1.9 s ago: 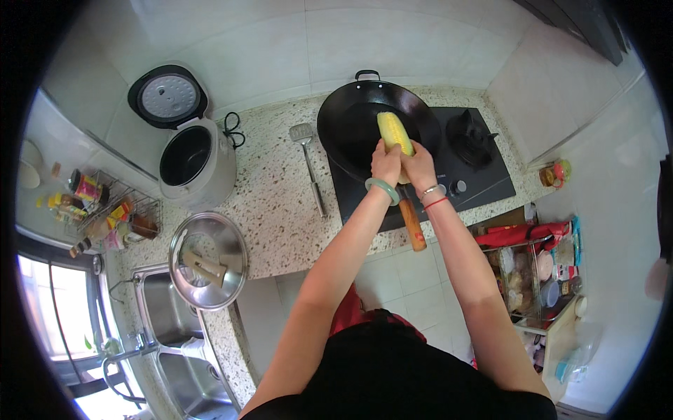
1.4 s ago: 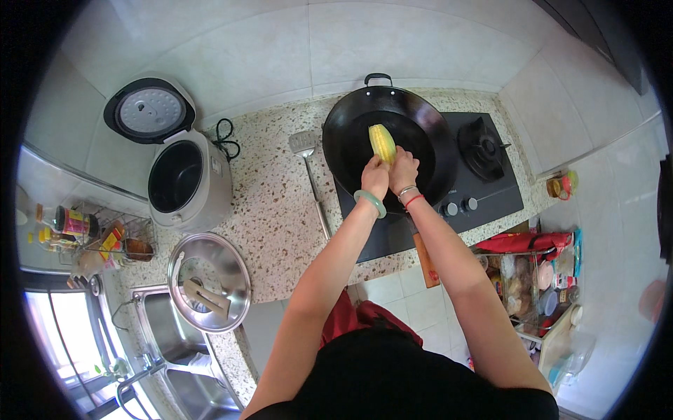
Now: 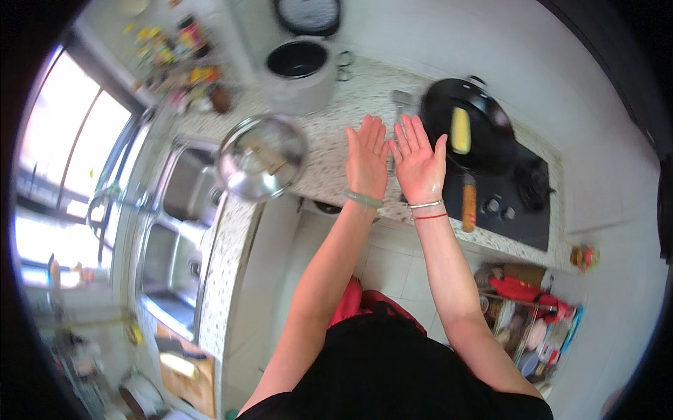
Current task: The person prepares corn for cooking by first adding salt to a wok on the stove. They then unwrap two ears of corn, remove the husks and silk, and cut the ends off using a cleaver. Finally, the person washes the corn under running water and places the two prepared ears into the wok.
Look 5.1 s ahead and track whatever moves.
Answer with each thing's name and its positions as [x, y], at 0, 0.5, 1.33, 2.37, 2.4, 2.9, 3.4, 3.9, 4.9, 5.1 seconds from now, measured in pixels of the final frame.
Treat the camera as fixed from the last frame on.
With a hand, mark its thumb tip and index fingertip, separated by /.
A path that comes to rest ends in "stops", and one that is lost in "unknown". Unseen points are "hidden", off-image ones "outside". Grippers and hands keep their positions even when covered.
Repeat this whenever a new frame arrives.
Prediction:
plump yellow ear of corn: [179, 364] [179, 364] [187, 360] [155, 253] [155, 253] [168, 258] [175, 263] [180, 262] [174, 254] [176, 255]
chrome faucet lever: [145, 195] [145, 195] hidden [148, 191] [148, 191] [151, 183] hidden hidden hidden hidden
left hand: [347, 130]/[370, 117] [173, 302]/[173, 285] [187, 356]/[183, 365] [150, 248]/[151, 249] [150, 249]/[151, 249] [167, 249]/[164, 256] [180, 260]/[170, 263] [171, 265]/[174, 256] [163, 257]/[165, 246] [165, 254]/[168, 246]
right hand: [446, 134]/[411, 117] [193, 251]/[181, 265] [169, 344]/[180, 350] [148, 183]/[151, 193] [149, 183]/[151, 193] [158, 237]/[163, 238] [162, 257]/[162, 252] [169, 253]/[174, 257] [160, 211]/[164, 211] [153, 224]/[156, 229]

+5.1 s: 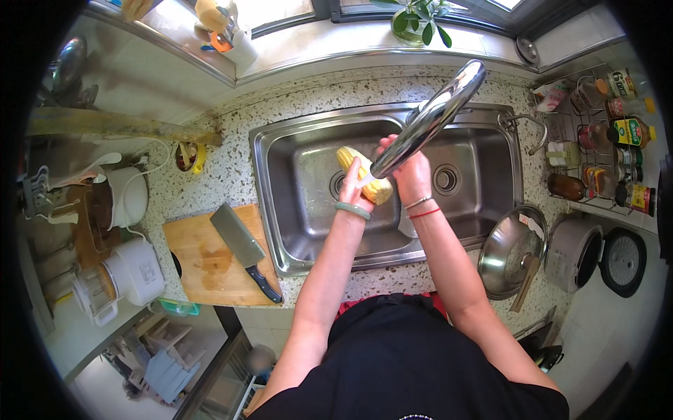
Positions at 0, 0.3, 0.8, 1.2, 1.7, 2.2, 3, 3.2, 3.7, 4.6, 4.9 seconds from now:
plump yellow ear of corn: [364, 174] [353, 175] [356, 183] [356, 185] [364, 205] [353, 202] [476, 268] [524, 326] [529, 396] [530, 369] [529, 368]
left hand: [356, 157]/[368, 154] [341, 161]/[355, 161] [350, 172]/[335, 176] [341, 177]/[333, 175] [331, 182]/[337, 185] [315, 178]/[308, 175] [472, 248]/[486, 253] [530, 309]/[532, 312] [538, 382]/[533, 384] [528, 371]/[527, 363] [527, 371]/[527, 363]
right hand: [404, 140]/[393, 138] [449, 126]/[458, 122] [453, 116]/[465, 106] [355, 186]/[357, 183] [368, 203]/[359, 205] [344, 219]/[357, 210] [463, 302]/[488, 294] [505, 350]/[523, 347] [519, 395]/[521, 398] [519, 367]/[523, 373] [519, 366]/[522, 373]

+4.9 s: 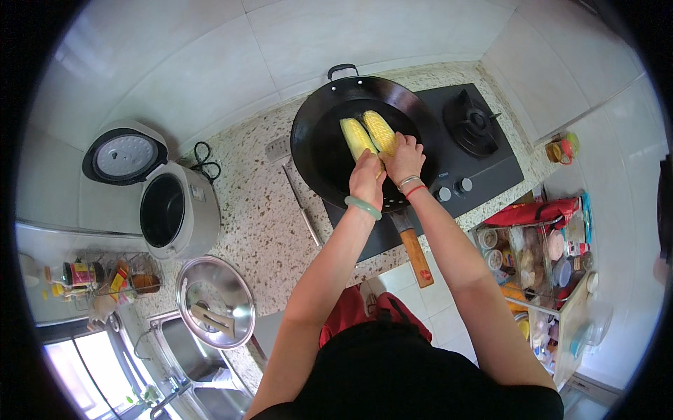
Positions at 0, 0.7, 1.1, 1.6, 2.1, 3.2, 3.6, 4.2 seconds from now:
ear of corn with pale husk strips: [357, 141] [367, 139] [365, 144] [364, 151] [353, 149] [353, 150] [357, 153] [359, 155]
plump yellow ear of corn: [381, 133] [387, 146] [387, 146] [380, 141] stops
left hand: [372, 154]/[368, 149] [363, 148]/[365, 133] [394, 140]/[378, 119] [351, 143]/[348, 130] [345, 141]/[344, 130] [350, 145]/[349, 133] [353, 133]/[353, 121] [344, 125]/[348, 119]
right hand: [384, 155]/[399, 134] [450, 153]/[429, 150] [458, 198]/[453, 193] [383, 176]/[396, 159] [390, 165]/[393, 156] [385, 174]/[392, 156] [380, 175]/[390, 148] [380, 167]/[395, 142]

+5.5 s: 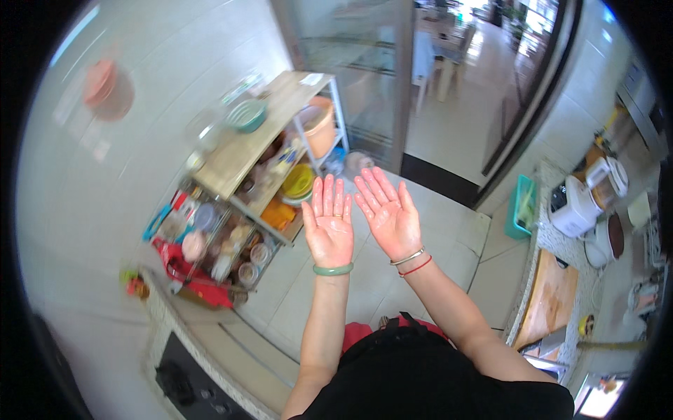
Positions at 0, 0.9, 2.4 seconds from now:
right hand: [404, 181]/[372, 170] [511, 104]/[500, 93] [520, 90]/[516, 88]

